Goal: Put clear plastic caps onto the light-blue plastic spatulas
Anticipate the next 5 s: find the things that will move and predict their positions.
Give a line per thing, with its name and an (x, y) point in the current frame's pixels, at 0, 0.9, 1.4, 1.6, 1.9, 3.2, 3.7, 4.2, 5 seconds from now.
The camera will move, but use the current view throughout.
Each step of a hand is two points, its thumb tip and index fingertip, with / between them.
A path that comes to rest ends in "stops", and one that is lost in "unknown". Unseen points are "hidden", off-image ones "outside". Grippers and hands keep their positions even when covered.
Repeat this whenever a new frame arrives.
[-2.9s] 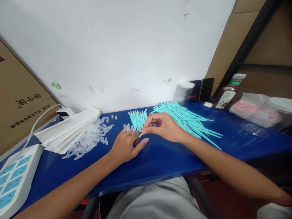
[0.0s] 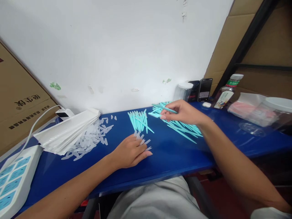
bunch of clear plastic caps: (142, 140) (144, 145) (144, 145) (144, 146) (145, 149) (145, 150) (145, 150) (145, 151) (140, 145)
bunch of light-blue spatulas: (165, 109) (156, 123) (155, 123) (155, 123) (156, 125) (153, 130) (152, 131) (152, 133) (144, 125)
left hand: (149, 154)/(142, 152) (150, 159)/(140, 164) (150, 160)/(140, 164) (150, 161)/(140, 165) (151, 164)/(141, 167) (151, 166)/(141, 166) (151, 165)/(140, 167) (151, 166)/(141, 167) (146, 157)/(141, 158)
right hand: (162, 120)/(163, 119) (157, 128)/(159, 132) (158, 130)/(159, 129) (158, 129)/(159, 128) (159, 131)/(158, 130) (158, 126)/(156, 125) (158, 125)/(157, 127) (156, 129)/(154, 130) (173, 123)/(178, 120)

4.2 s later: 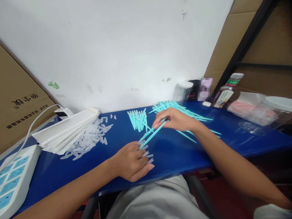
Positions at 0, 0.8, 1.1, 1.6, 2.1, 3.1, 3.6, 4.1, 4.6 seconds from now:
bunch of clear plastic caps: (145, 150) (140, 145) (139, 145) (139, 145) (136, 148) (139, 149) (136, 147) (135, 143) (137, 145)
bunch of light-blue spatulas: (152, 133) (143, 125) (144, 124) (143, 124) (140, 124) (144, 127) (139, 124) (138, 121) (141, 124)
pair of light-blue spatulas: hidden hidden hidden (169, 114) (158, 121) (152, 131) (147, 128) (145, 125) (146, 130)
left hand: (151, 166)/(140, 166) (146, 156)/(141, 158) (146, 156)/(141, 157) (145, 156)/(141, 156) (138, 162)/(134, 168) (141, 161)/(138, 166) (138, 159)/(135, 164) (138, 154)/(135, 159) (141, 157)/(136, 161)
right hand: (156, 129)/(154, 129) (173, 122)/(178, 119) (174, 129)/(176, 126) (164, 119)/(170, 118) (153, 129)/(158, 129) (146, 139)/(143, 138) (150, 122)/(148, 123) (154, 119)/(149, 118) (148, 133)/(148, 132)

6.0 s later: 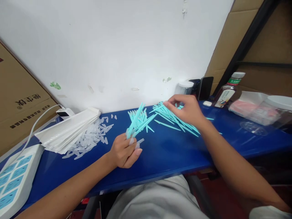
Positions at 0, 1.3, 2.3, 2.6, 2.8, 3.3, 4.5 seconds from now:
bunch of clear plastic caps: (134, 140) (131, 133) (133, 134) (132, 132) (132, 132) (132, 132) (135, 135)
pair of light-blue spatulas: (145, 123) (141, 119) (143, 121) (142, 119) (143, 119) (142, 120) (146, 124)
small bunch of light-blue spatulas: hidden (173, 105) (155, 121) (156, 124) (155, 125) (157, 120) (153, 127)
left hand: (139, 149)/(135, 156) (137, 140)/(131, 149) (140, 141)/(133, 149) (137, 138)/(131, 148) (136, 138)/(130, 149) (136, 139)/(129, 149) (140, 144)/(135, 152)
right hand: (165, 104)/(169, 109) (172, 110)/(178, 112) (157, 128)/(156, 126) (157, 129)/(154, 126) (158, 130)/(154, 126) (158, 126)/(154, 126) (151, 131)/(151, 134)

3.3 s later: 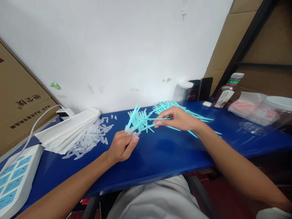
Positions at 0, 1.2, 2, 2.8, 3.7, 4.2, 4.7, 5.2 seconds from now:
bunch of clear plastic caps: (132, 132) (135, 135) (134, 135) (136, 136) (137, 137) (132, 131) stops
bunch of light-blue spatulas: (133, 117) (137, 118) (137, 119) (140, 121) (140, 121) (132, 116) (132, 117) (134, 118)
pair of light-blue spatulas: (142, 120) (145, 124) (143, 124) (145, 127) (146, 126) (140, 118) stops
small bunch of light-blue spatulas: (157, 120) (153, 127) (149, 125) (149, 128) (148, 129) (142, 124) (142, 124) (144, 124)
light-blue plastic spatula: (167, 126) (167, 126) (167, 126) (167, 126) (167, 126) (167, 125) (159, 112) (157, 118)
left hand: (136, 139)/(129, 149) (140, 144)/(135, 152) (140, 143)/(134, 152) (142, 145)/(137, 151) (144, 145)/(137, 150) (139, 137)/(132, 145) stops
right hand: (157, 126)/(154, 126) (151, 132)/(151, 134) (155, 122)/(153, 122) (154, 124)/(154, 124) (156, 113)/(153, 112) (167, 128)/(170, 127) (164, 113)/(165, 114) (160, 118)/(158, 115)

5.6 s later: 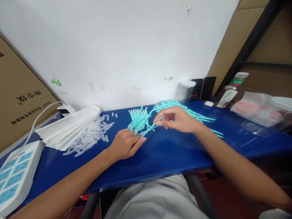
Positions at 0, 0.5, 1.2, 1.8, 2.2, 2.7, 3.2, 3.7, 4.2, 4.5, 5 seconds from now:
bunch of clear plastic caps: (136, 132) (134, 129) (139, 137) (139, 139) (148, 110) (134, 113) hidden hidden hidden hidden hidden
bunch of light-blue spatulas: (136, 117) (135, 115) (138, 128) (143, 129) (154, 114) (138, 120) hidden hidden hidden hidden hidden
pair of light-blue spatulas: (145, 120) (144, 116) (146, 136) (146, 136) (154, 115) (140, 121) hidden hidden hidden hidden hidden
small bunch of light-blue spatulas: (146, 125) (145, 122) (148, 138) (149, 139) (155, 116) (142, 122) hidden hidden hidden hidden hidden
light-blue plastic spatula: (153, 127) (152, 119) (152, 142) (151, 142) (156, 116) hidden hidden hidden hidden hidden hidden
handful of clear plastic caps: hidden hidden hidden hidden hidden hidden hidden (101, 129) (106, 123) (107, 124) (136, 138)
left hand: (143, 139)/(136, 145) (141, 136)/(135, 141) (149, 149)/(139, 149) (150, 153)/(139, 152) (138, 130)/(129, 136) (139, 132)/(135, 123) (134, 126)/(131, 122) (111, 120)/(102, 113) (112, 118)/(108, 119) (112, 118)/(108, 120) (142, 136)/(140, 137)
right hand: (157, 126)/(154, 123) (156, 117)/(153, 112) (152, 138)/(137, 119) (156, 128)/(153, 129) (155, 119)/(157, 121) (138, 117)/(141, 120) (154, 111)/(157, 113) (157, 111)/(163, 115) (159, 108)/(163, 112) (159, 109)/(162, 111) (157, 110)/(160, 112)

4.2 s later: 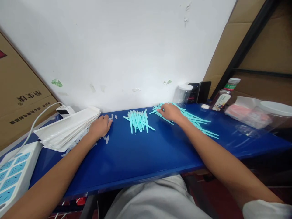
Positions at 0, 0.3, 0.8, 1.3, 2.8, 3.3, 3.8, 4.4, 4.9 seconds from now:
handful of clear plastic caps: (106, 125) (107, 125) (137, 139) (138, 145) stops
clear plastic cap: hidden hidden hidden hidden (131, 133) (127, 123) (131, 128) (133, 131) (136, 134)
clear plastic cap: hidden hidden hidden hidden hidden hidden (142, 139) (140, 120) (135, 129)
left hand: (112, 120)/(108, 120) (112, 119)/(108, 122) (142, 137)/(140, 138) (141, 133)/(143, 133) (141, 142)/(134, 144) (135, 134)/(129, 137) (138, 138)/(132, 140) (140, 141)/(134, 143) (143, 145)/(136, 147)
right hand: (158, 110)/(162, 114) (158, 111)/(161, 113) (156, 112)/(159, 114) (148, 121)/(151, 124) (132, 133)/(131, 135) (142, 142)/(142, 136) (144, 143)/(145, 140) (139, 121)/(137, 120) (134, 130)/(132, 129)

